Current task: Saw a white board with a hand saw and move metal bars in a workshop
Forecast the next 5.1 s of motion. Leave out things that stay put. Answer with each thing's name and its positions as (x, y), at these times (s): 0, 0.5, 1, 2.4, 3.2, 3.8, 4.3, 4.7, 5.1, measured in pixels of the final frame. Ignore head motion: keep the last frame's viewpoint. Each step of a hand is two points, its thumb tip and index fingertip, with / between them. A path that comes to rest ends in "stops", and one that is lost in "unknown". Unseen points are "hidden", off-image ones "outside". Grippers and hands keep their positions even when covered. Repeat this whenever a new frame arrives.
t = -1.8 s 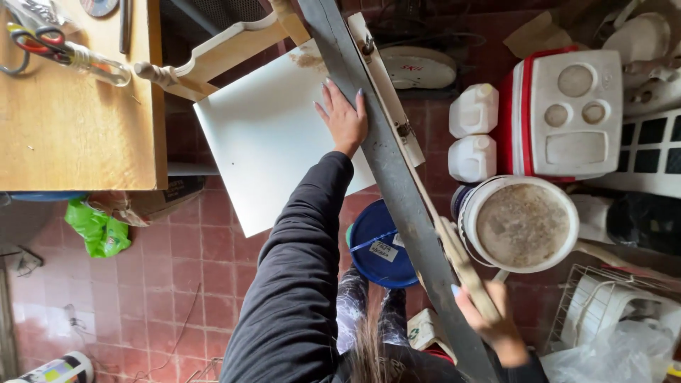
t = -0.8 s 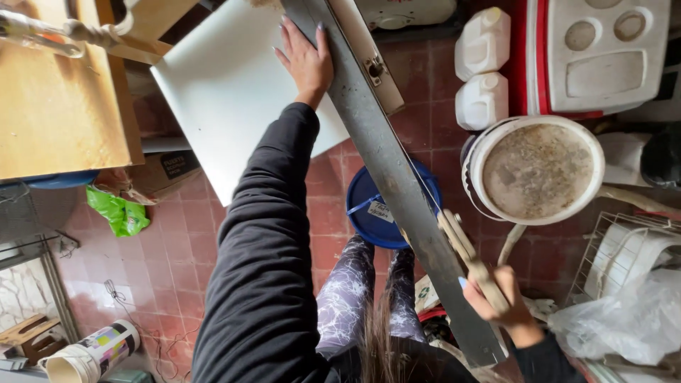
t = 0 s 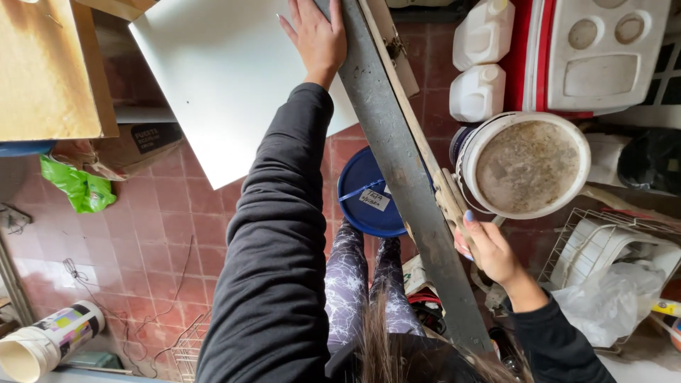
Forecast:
hand saw with wooden handle: (421, 144) (412, 122) (408, 107) (405, 82) (406, 66) (411, 91) (394, 68) (417, 131) (416, 118)
left hand: (334, 1)/outside outside outside outside outside outside (296, 19)/outside (305, 12)/outside (304, 16)/outside
right hand: (470, 219)/(472, 253) (464, 202)/(465, 238) (467, 193)/(461, 232) (457, 162)/(456, 199) (456, 158)/(450, 192) (460, 178)/(442, 199) (443, 149)/(436, 189) (462, 205)/(455, 246) (460, 216)/(457, 250)

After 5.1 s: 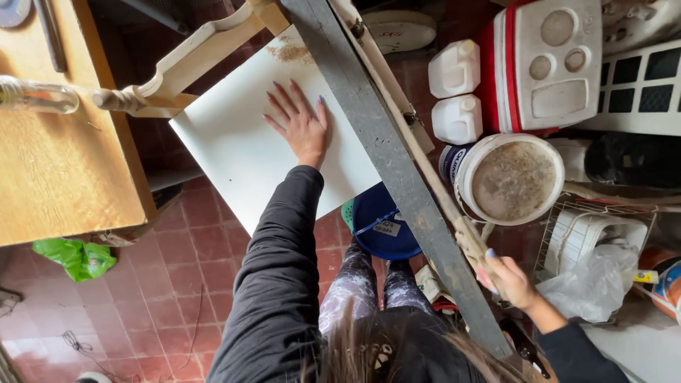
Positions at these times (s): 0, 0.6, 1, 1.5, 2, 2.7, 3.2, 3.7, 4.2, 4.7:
hand saw with wooden handle: (428, 170) (432, 129) (460, 152) (424, 169) (427, 160) (419, 143) (423, 156) (423, 158) (422, 158) (431, 170)
right hand: (482, 249)/(485, 277) (477, 207)/(482, 239) (502, 269)/(498, 297) (472, 243)/(476, 272) (483, 243)/(486, 269) (477, 224)/(480, 250) (483, 237)/(486, 267) (479, 239)/(481, 267) (474, 239)/(476, 265) (486, 259)/(488, 285)

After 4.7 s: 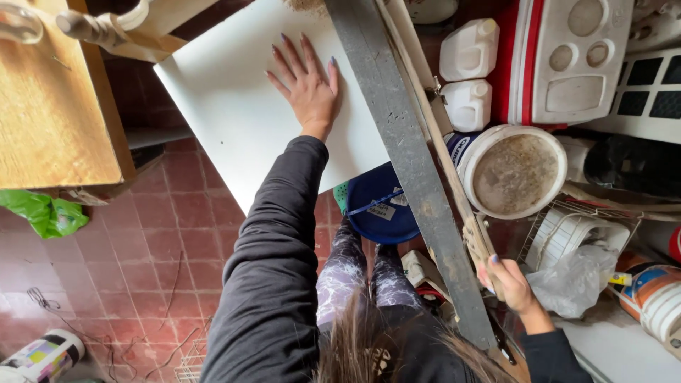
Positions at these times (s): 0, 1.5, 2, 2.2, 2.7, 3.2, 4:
hand saw with wooden handle: (443, 154) (445, 162) (443, 149) (442, 154) (448, 162) (443, 144) (418, 74)
right hand: (489, 255)/(487, 281) (490, 259)/(488, 285) (482, 246)/(484, 272) (487, 253)/(485, 279) (489, 258)/(488, 283) (490, 240)/(485, 271) (459, 145)/(458, 183)

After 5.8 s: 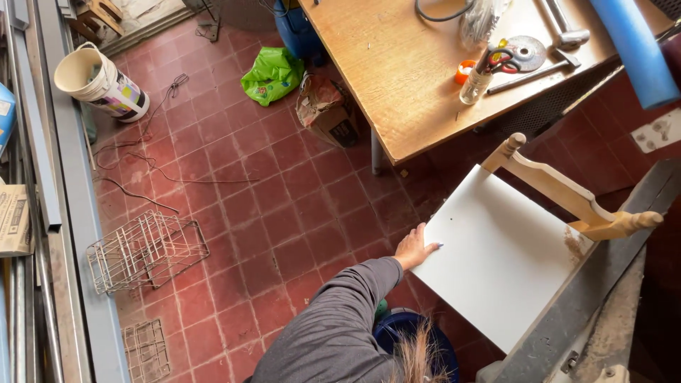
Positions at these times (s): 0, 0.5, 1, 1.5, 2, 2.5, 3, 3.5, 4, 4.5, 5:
hand saw with wooden handle: hidden hidden hidden outside outside outside (279, 255) (332, 167) (389, 112) stops
left hand: (442, 244)/(426, 221) (445, 241)/(423, 225) (445, 245)/(424, 213) (436, 265)/(432, 228) (378, 335)/(369, 293) (347, 335)/(348, 298) (318, 272)/(333, 262) (314, 233)/(323, 227) (317, 209)/(324, 204) (317, 208)/(321, 204) (292, 220)/(297, 214)

